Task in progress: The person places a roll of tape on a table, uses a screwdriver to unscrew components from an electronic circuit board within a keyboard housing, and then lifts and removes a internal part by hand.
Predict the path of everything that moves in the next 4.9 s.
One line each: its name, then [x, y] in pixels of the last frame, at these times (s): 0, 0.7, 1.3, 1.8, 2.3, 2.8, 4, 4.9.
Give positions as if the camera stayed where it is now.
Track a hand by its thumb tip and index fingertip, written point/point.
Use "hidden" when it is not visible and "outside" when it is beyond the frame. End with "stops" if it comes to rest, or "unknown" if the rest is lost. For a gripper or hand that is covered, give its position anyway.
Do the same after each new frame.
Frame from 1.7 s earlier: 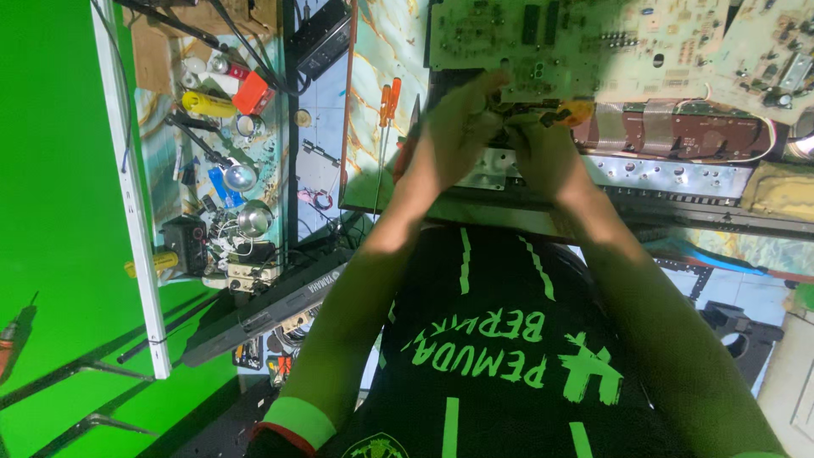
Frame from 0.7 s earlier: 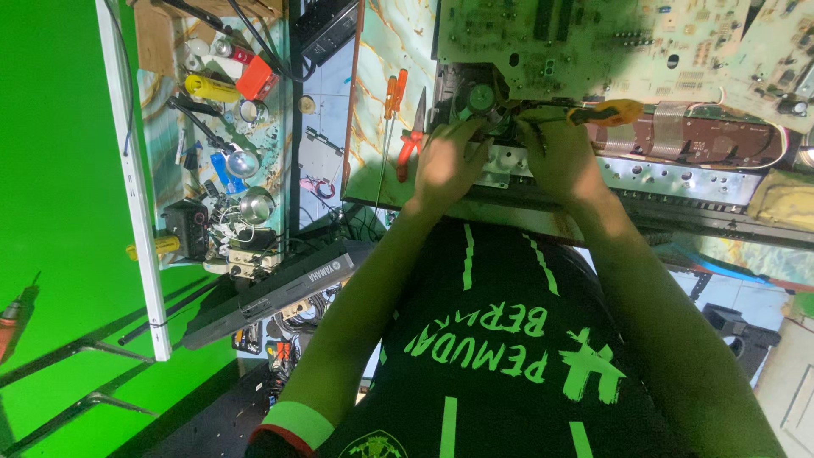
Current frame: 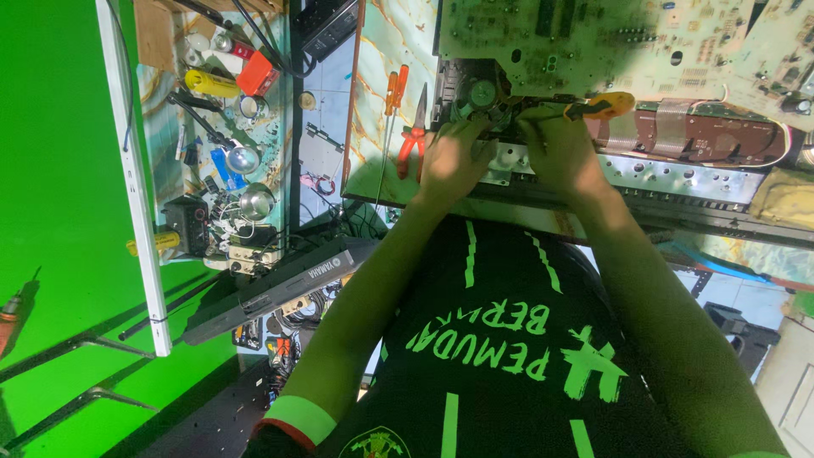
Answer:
orange and black screwdriver: [577, 111] [589, 118] [603, 134] [616, 131] [525, 85] [466, 85] [350, 56] [576, 208]
left hand: [493, 146]/[487, 121] [500, 138]/[504, 119] [491, 132]/[496, 123] [492, 130]/[510, 112] [506, 133]/[522, 140] [461, 135]/[469, 138] [351, 76]/[359, 75] [484, 183]/[479, 176]
right hand: [524, 125]/[521, 120] [530, 129]/[526, 120] [537, 135]/[540, 124] [542, 127]/[547, 119] [486, 185]/[486, 178] [479, 152]/[472, 132] [419, 67]/[420, 74] [472, 169]/[475, 172]

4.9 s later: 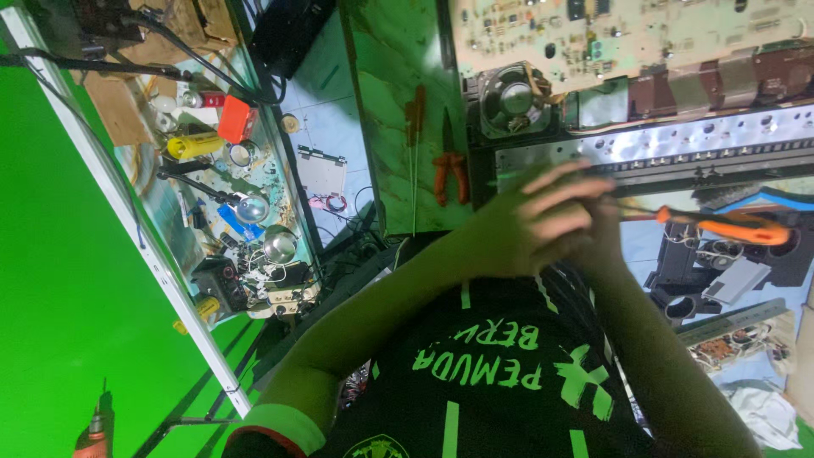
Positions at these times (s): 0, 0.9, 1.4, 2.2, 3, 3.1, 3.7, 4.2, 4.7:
orange and black screwdriver: [680, 218] [623, 153] [569, 135] [573, 102] hidden hidden hidden hidden [492, 97]
left hand: [585, 233]/[574, 224] [467, 118]/[457, 102] [486, 91]/[456, 84] [483, 85]/[456, 76] [510, 86]/[521, 74] [511, 85]/[515, 73] [502, 100]/[501, 63] [496, 102]/[505, 87] [489, 106]/[509, 89]
right hand: [539, 195]/[543, 197] [525, 117]/[527, 106] [500, 95]/[504, 95] [507, 86]/[516, 68] [533, 50]/[543, 53] [525, 38]/[541, 49] [519, 104]/[512, 40] [500, 88]/[513, 37] [482, 107]/[505, 55]

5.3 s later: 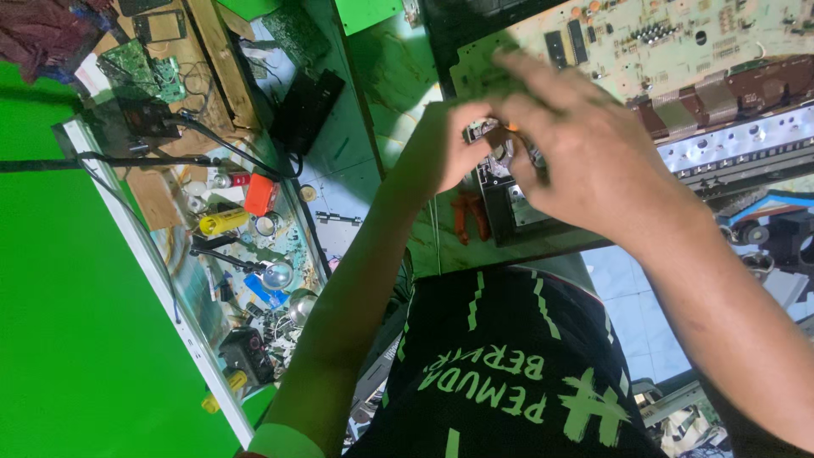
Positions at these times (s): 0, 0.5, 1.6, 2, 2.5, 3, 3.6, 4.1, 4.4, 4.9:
orange and black screwdriver: [511, 127] hidden hidden hidden hidden [499, 92] [519, 113] [531, 125] [566, 110] [569, 112]
left hand: [496, 139]/[505, 105] [511, 134]/[518, 116] [505, 136]/[510, 118] [504, 135]/[516, 111] [511, 137]/[510, 113] [495, 131]/[499, 112] [494, 138]/[497, 128] [529, 137]/[521, 109] [470, 125]/[471, 108] [470, 144]/[468, 131]
right hand: [515, 141]/[511, 98] [512, 119]/[537, 81] [520, 137]/[519, 93] [522, 136]/[514, 91] [520, 124]/[538, 88] [498, 124]/[526, 92] [511, 131]/[506, 87] [513, 137]/[510, 122] [517, 121]/[521, 126] [524, 125]/[526, 131]

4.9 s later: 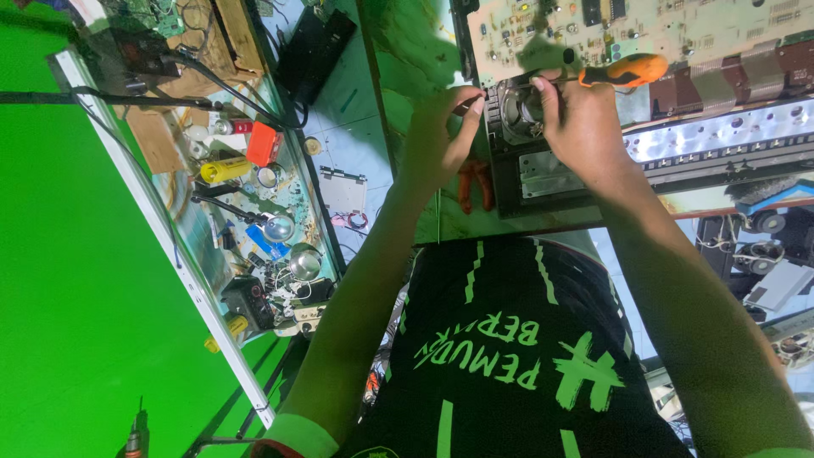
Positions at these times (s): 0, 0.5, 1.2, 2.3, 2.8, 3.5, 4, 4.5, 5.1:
orange and black screwdriver: [594, 76] [584, 87] [594, 84] [587, 89] [581, 88] [585, 93] [574, 110] [576, 110] [576, 120]
left hand: [481, 106]/[480, 91] [477, 107]/[474, 92] [480, 104]/[480, 90] [480, 104]/[479, 92] [481, 103]/[482, 92] [500, 107]/[493, 94] [514, 97]/[495, 90] stops
right hand: [542, 88]/[543, 95] [536, 88]/[545, 101] [539, 84]/[544, 91] [538, 89]/[552, 108] [534, 91]/[551, 107] [540, 94]/[543, 92] [534, 104]/[533, 102] stops

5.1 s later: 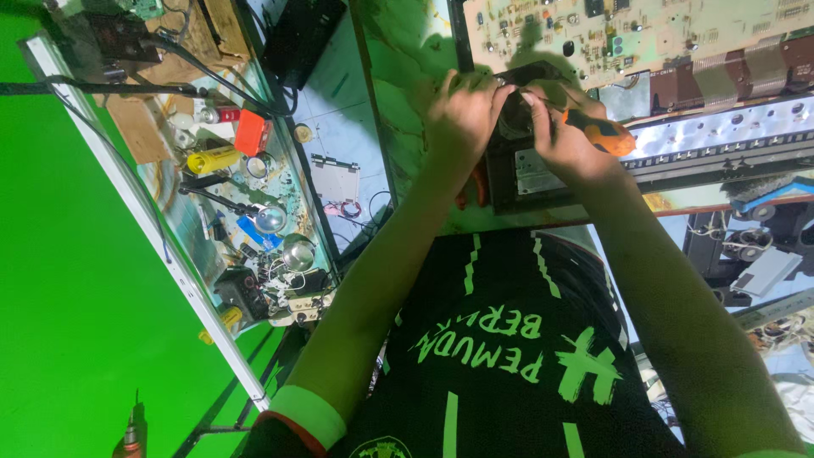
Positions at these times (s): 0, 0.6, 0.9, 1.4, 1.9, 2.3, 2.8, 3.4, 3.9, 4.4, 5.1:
orange and black screwdriver: [575, 120] [567, 133] [573, 131] [574, 134] [576, 138] [616, 140] [581, 126] [649, 175] [577, 144] [598, 160] [599, 154]
left hand: [509, 87]/[492, 83] [509, 89]/[494, 85] [510, 87]/[497, 86] [511, 92]/[495, 88] [511, 97]/[494, 89] [500, 111]/[487, 87] [472, 123]/[465, 106] [501, 136]/[487, 91] [475, 138]/[461, 114] stops
right hand: [531, 100]/[528, 95] [531, 108]/[526, 98] [532, 106]/[525, 98] [531, 107]/[526, 99] [532, 117]/[528, 106] [559, 119]/[555, 109] [535, 110]/[531, 104] [557, 143]/[547, 138] [526, 134]/[527, 125] [537, 144]/[545, 134] [537, 137]/[541, 131]

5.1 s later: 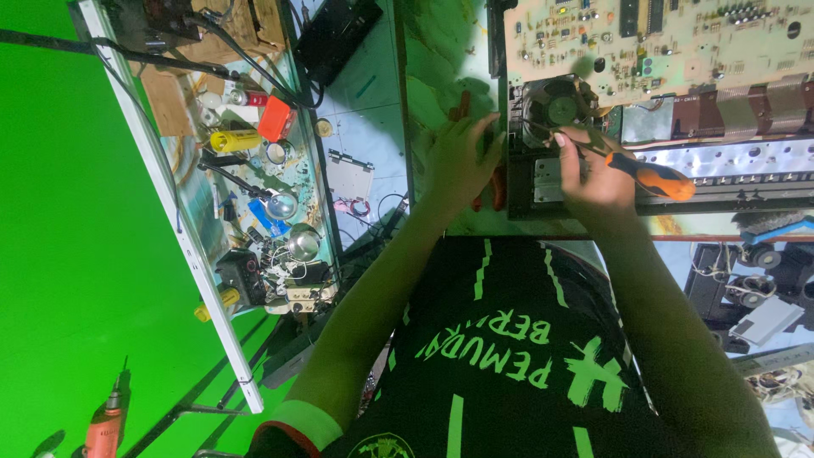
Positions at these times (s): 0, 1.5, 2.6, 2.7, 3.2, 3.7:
orange and black screwdriver: [621, 162] [616, 152] [604, 135] [609, 134] [600, 137] [599, 139]
right hand: [562, 139]/[566, 134] [561, 134]/[566, 131] [552, 126]/[554, 120] [555, 124]/[558, 119] [549, 129]/[554, 123] [548, 128]/[551, 120]

